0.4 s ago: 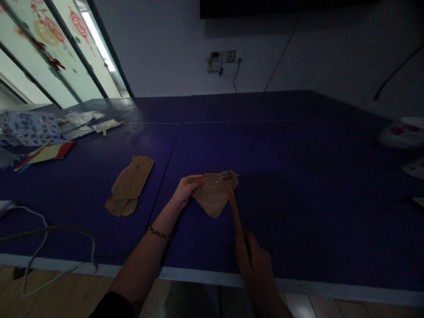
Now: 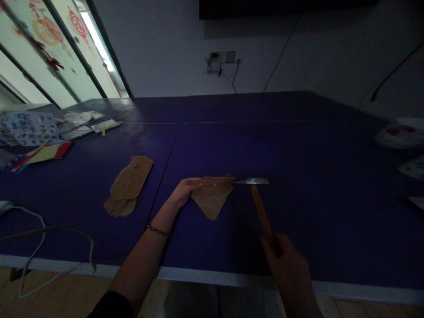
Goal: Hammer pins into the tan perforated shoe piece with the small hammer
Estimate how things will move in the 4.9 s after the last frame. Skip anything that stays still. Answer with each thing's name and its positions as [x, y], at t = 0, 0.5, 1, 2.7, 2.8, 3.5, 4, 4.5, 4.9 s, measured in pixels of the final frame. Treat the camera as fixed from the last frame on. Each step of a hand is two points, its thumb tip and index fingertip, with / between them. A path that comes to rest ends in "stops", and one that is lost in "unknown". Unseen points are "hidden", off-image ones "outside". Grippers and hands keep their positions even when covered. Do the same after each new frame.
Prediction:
left hand: [205, 186]/[206, 182] [203, 184]/[201, 181] [200, 184]/[199, 183] [145, 188]/[145, 190] [151, 181]/[153, 184] [211, 218]/[209, 221] [200, 187]/[188, 174] [205, 190]/[201, 187] [204, 190]/[201, 187]
right hand: [262, 237]/[265, 239] [269, 238]/[272, 239] [268, 238]/[273, 237] [274, 236]/[279, 230] [279, 236]/[279, 226] [214, 226]/[203, 216] [215, 190]/[209, 183] [211, 191]/[208, 187] [211, 192]/[206, 189]

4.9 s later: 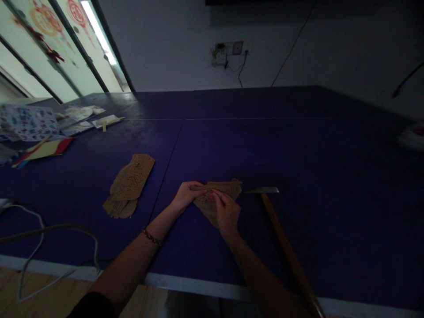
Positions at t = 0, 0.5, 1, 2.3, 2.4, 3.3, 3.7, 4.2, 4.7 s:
right hand: [215, 194]/[210, 191] [211, 194]/[205, 193] [225, 192]/[217, 191] [212, 194]/[205, 194] [212, 194]/[205, 193] [213, 192]/[210, 191] [212, 193]/[207, 193] [213, 192]/[208, 191] [218, 190]/[211, 188]

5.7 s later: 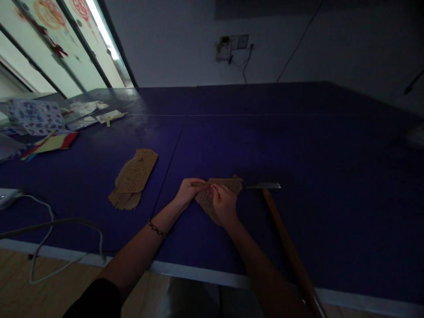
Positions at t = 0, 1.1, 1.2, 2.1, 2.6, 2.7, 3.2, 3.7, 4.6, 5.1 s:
small hammer with wooden handle: [277, 217] [274, 215] [274, 214] [230, 205] stops
tan perforated triangular shoe piece: [213, 198] [222, 186] [221, 186] [220, 190] stops
left hand: [209, 188]/[206, 185] [212, 178]/[207, 175] [212, 178]/[207, 175] [212, 181]/[209, 178] stops
right hand: [214, 187]/[208, 191] [279, 245]/[283, 244] [279, 240]/[283, 244] [232, 233]/[230, 244] [231, 232]/[228, 242] [230, 232]/[228, 241] [232, 234]/[229, 246] [231, 234]/[229, 245] [230, 237]/[226, 246] [231, 235]/[227, 243]

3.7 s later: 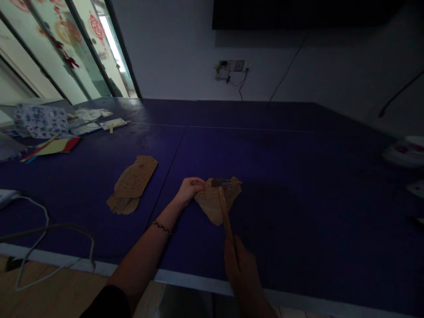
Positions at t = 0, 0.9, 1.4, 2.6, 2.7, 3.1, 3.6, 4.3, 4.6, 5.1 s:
small hammer with wooden handle: [225, 214] [225, 216] [226, 216] [224, 215] [224, 216] [231, 215] [251, 219] [243, 218] [238, 219] [235, 218]
right hand: [225, 241]/[223, 253] [225, 245]/[220, 254] [225, 243]/[222, 251] [224, 240]/[221, 250] [223, 239]/[220, 248] [229, 243]/[225, 254] [249, 249]/[244, 253] [240, 246]/[237, 256] [238, 248]/[234, 252] [234, 247]/[230, 257]

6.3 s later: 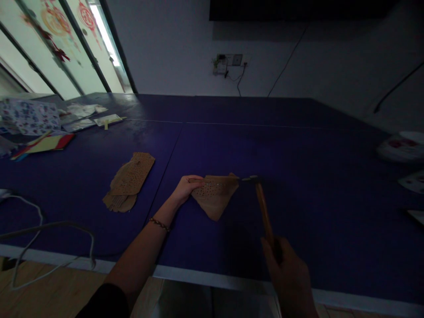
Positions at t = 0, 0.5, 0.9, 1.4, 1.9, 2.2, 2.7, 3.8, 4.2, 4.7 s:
small hammer with wooden handle: [264, 210] [272, 218] [271, 217] [269, 218] [268, 220] [268, 219] [267, 220] [270, 222] stops
left hand: [206, 185]/[204, 181] [206, 186]/[204, 184] [204, 183]/[204, 182] [204, 183]/[204, 181] [193, 172]/[195, 171] [168, 189]/[169, 186] [136, 206]/[141, 199] [186, 207]/[182, 206] [211, 215]/[211, 209] [201, 184]/[196, 177]
right hand: [262, 238]/[265, 244] [273, 242]/[275, 245] [273, 241]/[277, 241] [273, 241]/[276, 241] [272, 239]/[275, 239] [269, 241]/[275, 238] [272, 245]/[276, 241] [221, 236]/[218, 228] [209, 215]/[205, 217] [222, 189]/[217, 184]

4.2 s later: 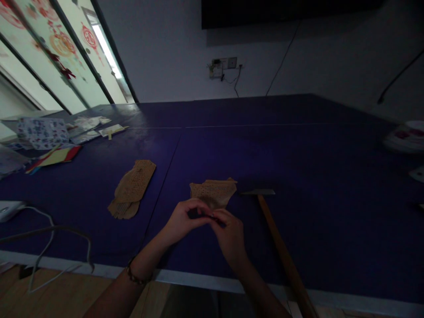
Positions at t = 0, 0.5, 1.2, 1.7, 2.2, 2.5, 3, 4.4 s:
small hammer with wooden handle: [271, 223] [271, 223] [271, 223] [271, 223] [271, 223] [271, 223] [272, 221] [223, 217]
left hand: [210, 218]/[210, 211] [201, 187]/[196, 181] [203, 192]/[203, 191] stops
right hand: [208, 217]/[204, 220] [221, 191]/[215, 186] [211, 192]/[208, 191] [209, 192]/[206, 193] [209, 193]/[204, 193] [207, 193]/[204, 191] [277, 249]/[283, 239] [226, 249]/[222, 252]

